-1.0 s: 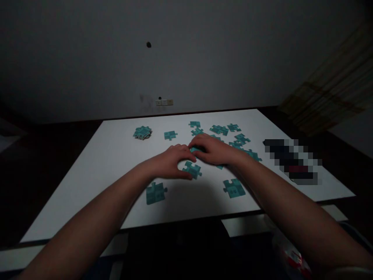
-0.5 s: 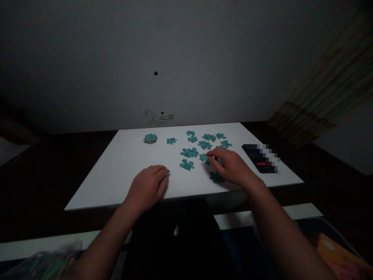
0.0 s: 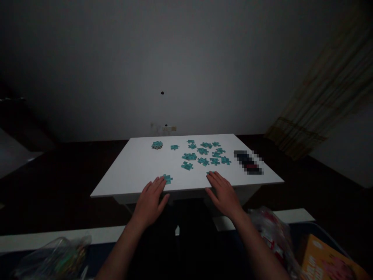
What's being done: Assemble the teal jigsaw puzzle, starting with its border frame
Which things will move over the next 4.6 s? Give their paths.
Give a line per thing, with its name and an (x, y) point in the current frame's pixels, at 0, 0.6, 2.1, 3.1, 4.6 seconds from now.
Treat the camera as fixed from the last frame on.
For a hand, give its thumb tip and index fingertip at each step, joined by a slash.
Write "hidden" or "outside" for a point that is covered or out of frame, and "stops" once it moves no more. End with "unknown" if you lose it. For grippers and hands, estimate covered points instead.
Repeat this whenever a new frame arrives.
teal corner puzzle piece: (191, 142) (189, 141) (198, 145) stops
left hand: (166, 195)/(169, 180) (181, 153)/(179, 148) (200, 166)/(198, 153) (177, 156)/(172, 149) (177, 155)/(179, 151)
right hand: (208, 189)/(203, 174) (190, 145)/(187, 144) (207, 147)/(207, 143) (196, 149)/(196, 147) (204, 154)/(199, 153)

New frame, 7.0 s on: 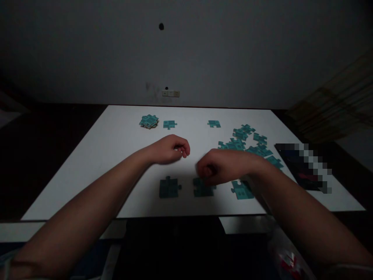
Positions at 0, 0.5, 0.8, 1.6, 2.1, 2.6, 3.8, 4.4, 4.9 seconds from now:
teal edge puzzle piece: hidden hidden hidden (227, 157) (199, 149) (198, 146) (189, 122) (195, 123) (195, 123)
teal edge puzzle piece: hidden hidden hidden hidden hidden hidden hidden (221, 146) (206, 147)
left hand: (177, 157)/(187, 158) (179, 156)/(187, 157) (179, 156)/(186, 157) (181, 156)/(187, 157) (195, 149)/(191, 146) (194, 144)/(190, 143) (190, 143)/(181, 151) (189, 147)/(185, 152) (190, 148)/(190, 144)
right hand: (210, 184)/(207, 183) (230, 147)/(231, 146) (229, 165)/(228, 151) (225, 165)/(226, 158) (199, 153)/(198, 145) (197, 142)/(192, 134) (193, 126)/(195, 123) (226, 154)/(223, 144) (206, 148)/(204, 143)

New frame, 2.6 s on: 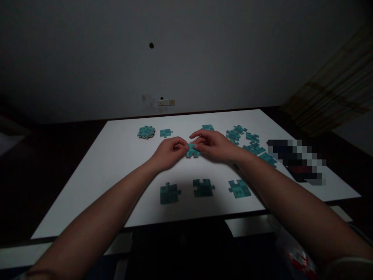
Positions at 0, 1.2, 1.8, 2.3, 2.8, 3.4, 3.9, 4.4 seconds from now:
teal edge puzzle piece: (193, 151) (185, 129) (189, 129) stops
teal edge puzzle piece: hidden hidden (218, 149) (203, 151) (189, 148) (192, 164) (195, 162) (201, 175)
left hand: (190, 150)/(187, 149) (186, 149)/(180, 158) (186, 153)/(183, 158) (187, 153)/(187, 149) (187, 147)/(181, 152) (184, 148)/(183, 155) stops
right hand: (192, 148)/(188, 140) (188, 132)/(191, 130) (222, 155)/(219, 146) (202, 152)/(200, 147) (193, 153)/(187, 146) (195, 160)/(193, 159) (199, 168)/(190, 159) (200, 178)/(189, 174)

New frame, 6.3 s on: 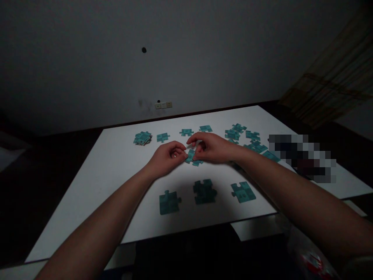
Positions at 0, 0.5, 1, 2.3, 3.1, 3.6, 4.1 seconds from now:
teal edge puzzle piece: (193, 156) (190, 151) (166, 161) hidden hidden hidden hidden
teal edge puzzle piece: hidden hidden (230, 143) (190, 156) (189, 146) (218, 135) (218, 145)
left hand: (189, 157)/(185, 152) (187, 156)/(185, 151) (161, 157)/(163, 158) (184, 154)/(183, 157) (187, 156)/(183, 159) stops
right hand: (193, 159)/(187, 146) (194, 144)/(187, 145) (228, 135)/(226, 138) (189, 150)/(189, 148) (193, 152)/(188, 141) (221, 142)/(218, 132) (235, 150)/(230, 142)

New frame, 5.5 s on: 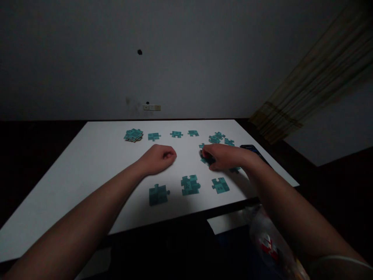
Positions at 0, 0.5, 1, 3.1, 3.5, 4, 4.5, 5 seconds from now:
teal puzzle piece: (208, 157) (207, 157) (185, 147) (135, 132) stops
teal edge puzzle piece: hidden hidden hidden (212, 144) (213, 145) (216, 138) (185, 158) (188, 179)
left hand: (174, 158)/(174, 162) (172, 159)/(173, 162) (171, 156)/(173, 158) (125, 130)/(126, 132) (163, 146)/(166, 146) (163, 146)/(166, 146) (173, 150)/(174, 147) (170, 153)/(174, 151)
right hand: (212, 168)/(202, 160) (216, 165)/(200, 159) (188, 143)/(190, 139) (213, 141)/(212, 141) (215, 149)/(212, 143) (219, 138)/(216, 135) (186, 154)/(182, 151) (190, 179)/(184, 175)

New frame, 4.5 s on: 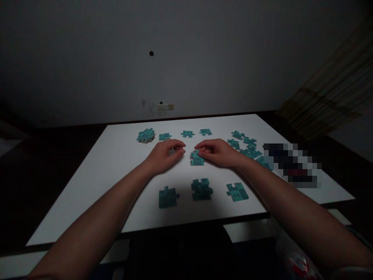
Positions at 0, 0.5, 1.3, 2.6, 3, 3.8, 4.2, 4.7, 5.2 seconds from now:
teal edge puzzle piece: (197, 159) (201, 182) (201, 185) stops
teal edge puzzle piece: hidden hidden (232, 141) (190, 160) (175, 153) (166, 158) (164, 153) (161, 152) (158, 152)
teal puzzle piece: hidden hidden hidden hidden hidden hidden (233, 133) (199, 150) (195, 156)
left hand: (183, 151)/(185, 148) (181, 154)/(185, 152) (180, 153)/(184, 153) (185, 155)/(187, 157) (176, 144)/(179, 147) (171, 166)/(172, 151) (170, 159)/(169, 153) (183, 156)/(184, 155) (188, 157)/(188, 160)
right hand: (197, 156)/(194, 152) (201, 183)/(196, 178) (235, 148)/(234, 141) (193, 166)/(198, 161) (211, 138)/(208, 137) unknown

